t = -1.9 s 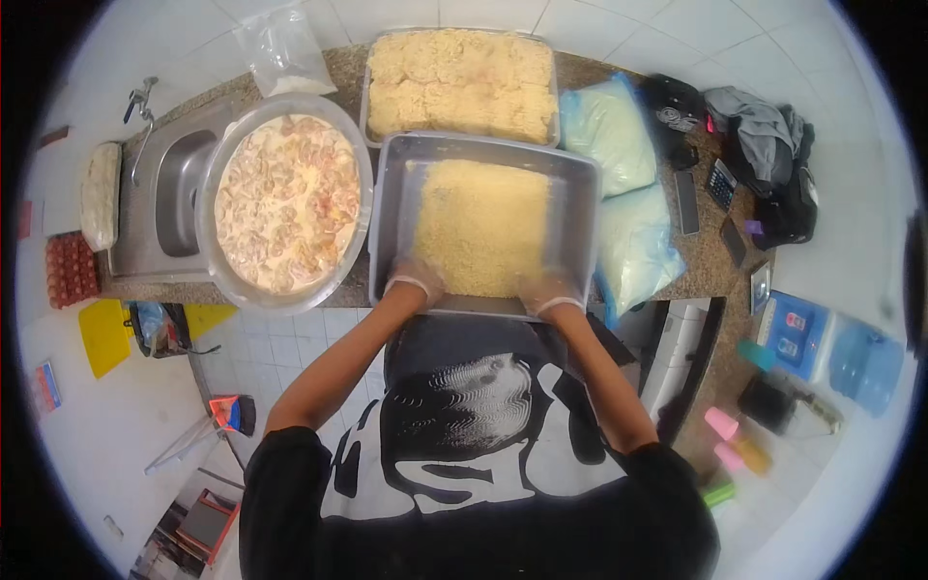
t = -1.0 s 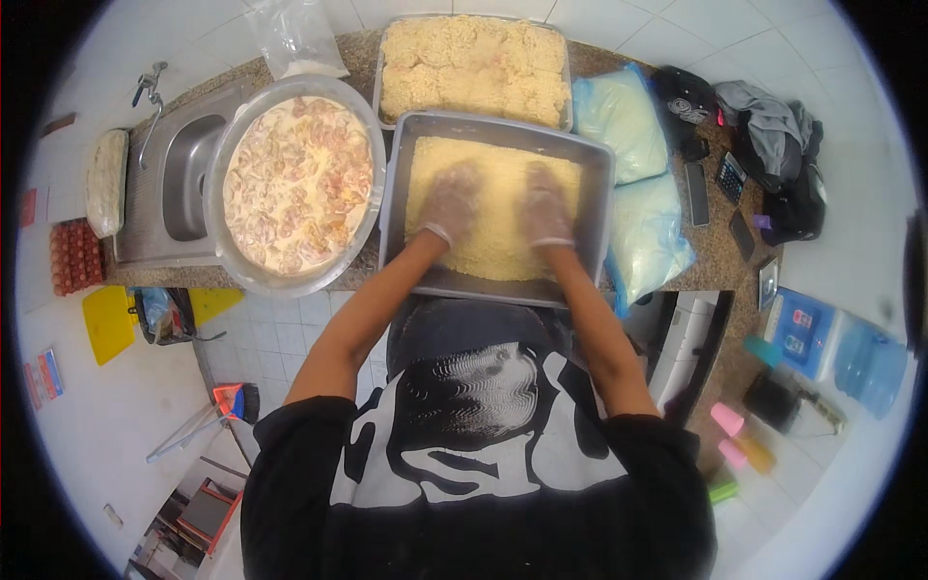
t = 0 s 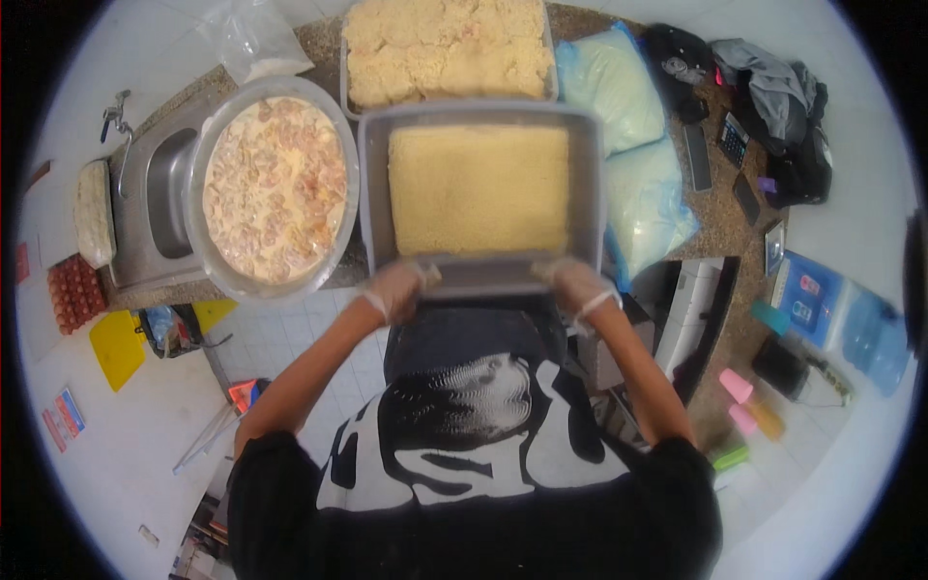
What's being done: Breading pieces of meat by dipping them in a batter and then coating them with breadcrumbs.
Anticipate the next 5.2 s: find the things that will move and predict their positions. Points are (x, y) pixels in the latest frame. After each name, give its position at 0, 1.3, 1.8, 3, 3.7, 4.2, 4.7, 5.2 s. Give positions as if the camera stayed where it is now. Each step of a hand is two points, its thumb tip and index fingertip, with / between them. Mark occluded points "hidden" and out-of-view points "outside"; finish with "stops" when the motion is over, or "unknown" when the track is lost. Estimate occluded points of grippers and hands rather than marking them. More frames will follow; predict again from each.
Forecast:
battered pink meat piece: hidden hidden (328, 154) (510, 177) stops
left hand: (417, 286)/(432, 276) (282, 226)/(275, 228) (296, 234)/(284, 214) (307, 281)/(302, 267) (306, 246)/(298, 249) (303, 233)/(293, 242) (305, 259)/(299, 253) (274, 251)/(258, 237)
right hand: (558, 285)/(541, 275) (317, 170)/(319, 163) (365, 162)/(364, 142) (314, 192)/(320, 185) (316, 199)/(323, 190) (304, 185)/(313, 181) (312, 203)/(319, 198) (308, 173)/(309, 164)

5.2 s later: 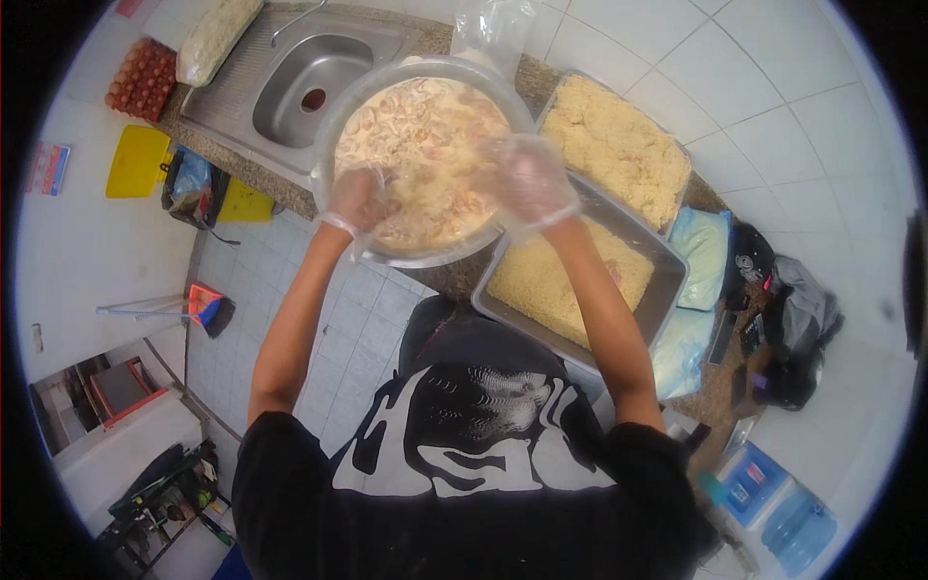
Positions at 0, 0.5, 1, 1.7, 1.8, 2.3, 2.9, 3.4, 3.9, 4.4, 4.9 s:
battered pink meat piece: (490, 171) (580, 269) (580, 269) (580, 269) (580, 269) (580, 269) hidden hidden hidden hidden hidden
battered pink meat piece: hidden (634, 303) (659, 338) (644, 275) (638, 283) stops
battered pale meat piece: (380, 212) (373, 191) (382, 171) (551, 258) (542, 250) (542, 250) (557, 238) (545, 229) (539, 237) (534, 245) (549, 253)
left hand: (396, 207)/(388, 186) (389, 195)/(377, 185) (404, 190)/(393, 164) (564, 231)/(573, 221) (554, 239)/(564, 224) (507, 277)/(505, 262) (520, 275)/(514, 242) (517, 271)/(515, 246) (517, 303)/(507, 292) (502, 289)/(502, 261) (503, 286)/(503, 264)
right hand: (487, 175)/(491, 169) (626, 305)/(636, 290) (657, 348)/(663, 342) (645, 276)/(647, 279) (634, 298)/(633, 302) (576, 341)/(578, 343) (551, 240)/(552, 241) (529, 251)/(537, 235) (535, 262)/(539, 264) (520, 230)/(531, 207) (548, 265)/(559, 251)

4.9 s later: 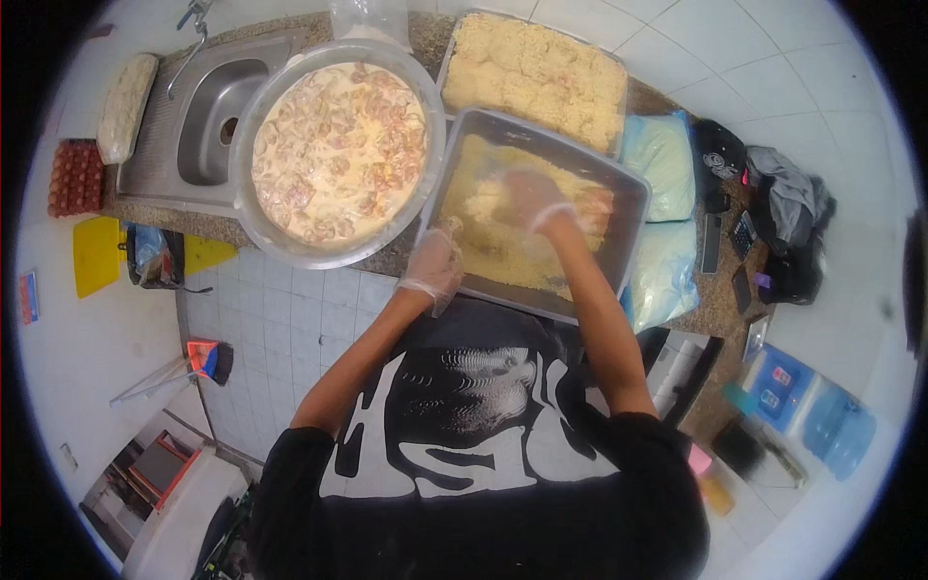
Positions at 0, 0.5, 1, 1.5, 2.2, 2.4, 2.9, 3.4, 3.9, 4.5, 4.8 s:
battered pale meat piece: (493, 200) (493, 200) (479, 172) (504, 168) (499, 184) (525, 158) (501, 53) (482, 84) (465, 74) hidden hidden
left hand: (454, 252)/(448, 228) (480, 273)/(479, 252) (460, 234)/(449, 190) (460, 234)/(460, 198) (456, 241)/(444, 207) (459, 243)/(448, 209) (467, 247)/(456, 213) (466, 250)/(456, 216) (469, 251)/(455, 217) (465, 227)/(445, 191) (475, 183)/(456, 155)
right hand: (495, 215)/(504, 198) (499, 267)/(502, 265) (467, 185)/(470, 173) (496, 180)/(503, 171) (507, 201)/(516, 189) (531, 180)/(535, 149) (491, 60)/(500, 42) (478, 81)/(479, 68) (460, 93)/(456, 54) (463, 94)/(476, 108) (459, 194)/(463, 175)

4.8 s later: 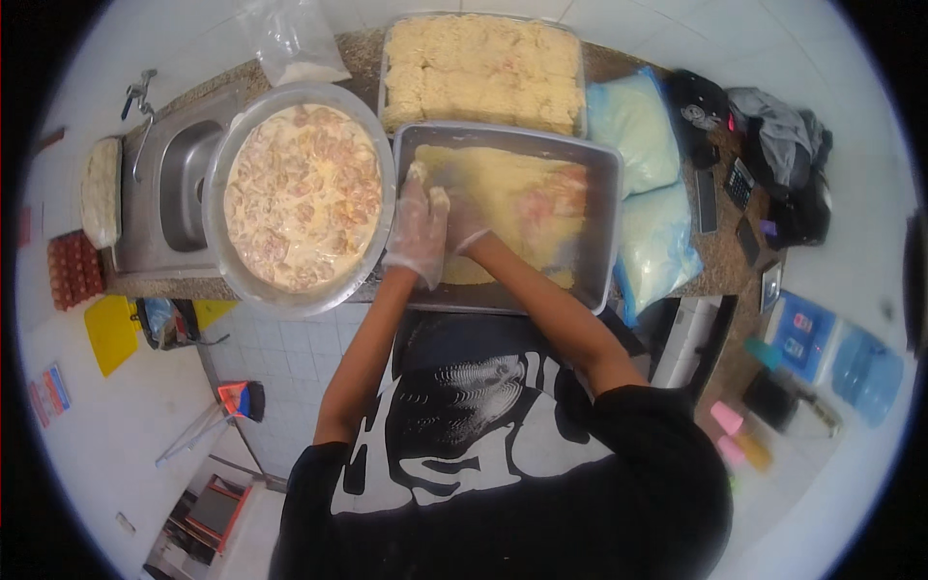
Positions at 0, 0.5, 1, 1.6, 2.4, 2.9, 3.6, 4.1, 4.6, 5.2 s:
battered pink meat piece: hidden (498, 206) (492, 195) (468, 219) (437, 194) (453, 177) (501, 186) (457, 81) hidden hidden
left hand: (440, 198)/(417, 172) (450, 244)/(447, 218) (464, 241)/(452, 215) (439, 239)/(425, 214) (437, 255)/(429, 221) (439, 253)/(417, 219) (434, 251)/(418, 220) (438, 255)/(420, 223) (462, 201)/(444, 168) (494, 225)/(481, 190)
right hand: (433, 207)/(433, 186) (484, 273)/(488, 266) (484, 225)/(483, 217) (460, 225)/(464, 204) (423, 201)/(433, 196) (436, 170)/(441, 146) (498, 203)/(499, 181) (438, 97)/(445, 80) (462, 252)/(469, 244) (552, 262)/(559, 260)

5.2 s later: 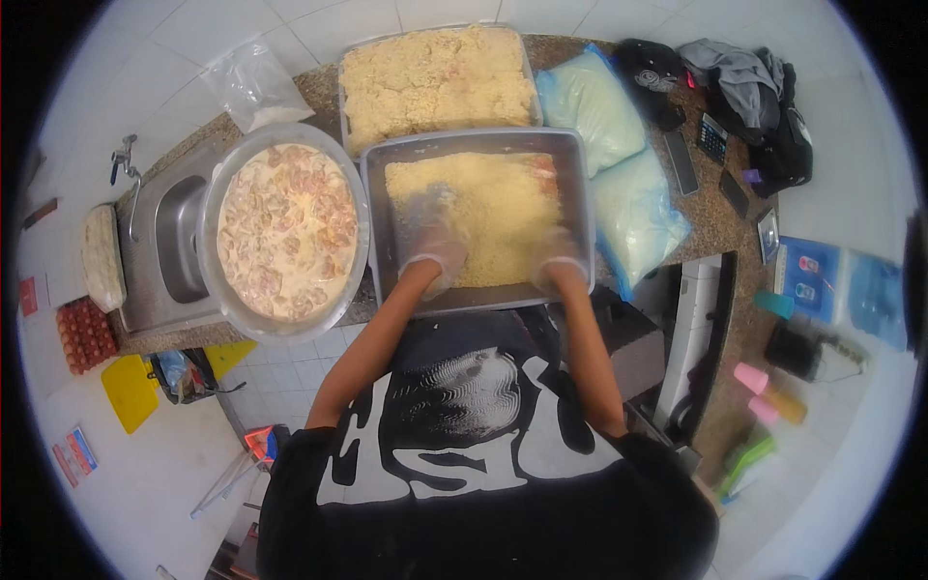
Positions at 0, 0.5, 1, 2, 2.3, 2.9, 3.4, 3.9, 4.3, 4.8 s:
battered pink meat piece: (496, 193) (486, 192) (458, 199) (452, 178) (462, 204) (458, 219) (433, 181) (423, 207) (454, 217) (453, 156)
left hand: (463, 228)/(445, 198) (446, 222)/(430, 200) (421, 241)/(407, 225) (410, 252)/(396, 227) (415, 254)/(406, 233) (438, 279)/(430, 269) (403, 240)/(395, 213) (400, 246)/(383, 221) (402, 249)/(393, 223) (406, 254)/(403, 226)
right hand: (532, 252)/(540, 249) (482, 211)/(484, 191) (453, 219)/(450, 203) (435, 172)/(429, 161) (470, 234)/(466, 216) (489, 265)/(496, 260) (420, 185)/(416, 176) (408, 207)/(405, 195) (463, 234)/(466, 213) (459, 176)/(451, 140)

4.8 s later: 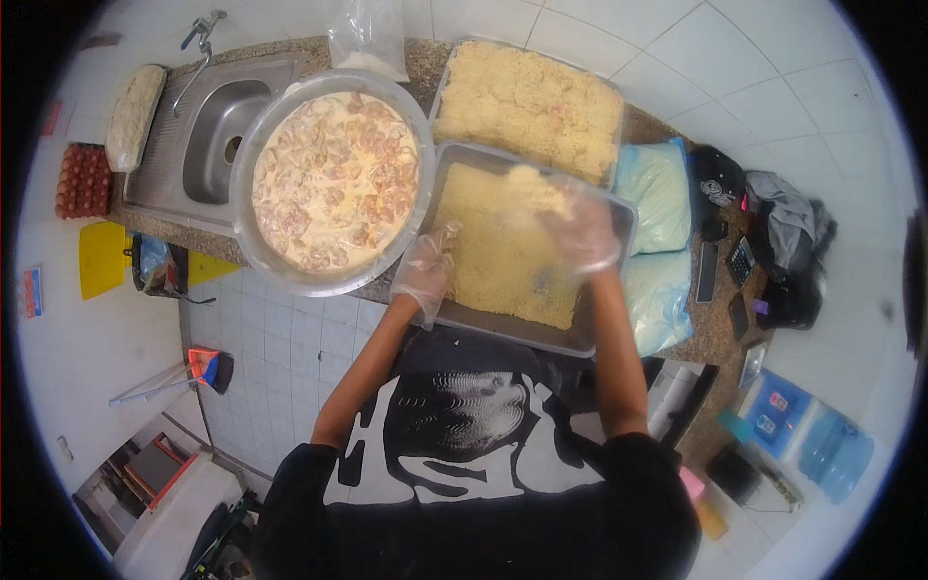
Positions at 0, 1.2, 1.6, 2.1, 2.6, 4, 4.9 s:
battered pink meat piece: (590, 232) (590, 232) (590, 232) (575, 265) (511, 239) (517, 219) (502, 232)
left hand: (445, 255)/(453, 228) (458, 240)/(461, 207) (483, 227)/(483, 195) (564, 266)/(569, 252) (476, 235)/(479, 220) (471, 258)/(477, 238) (457, 244)/(459, 226)
right hand: (536, 211)/(545, 176) (490, 143)/(499, 137) (503, 231)/(512, 231) (593, 276)/(578, 275) (499, 240)/(502, 238) (512, 212)/(520, 214) (501, 230)/(520, 232)

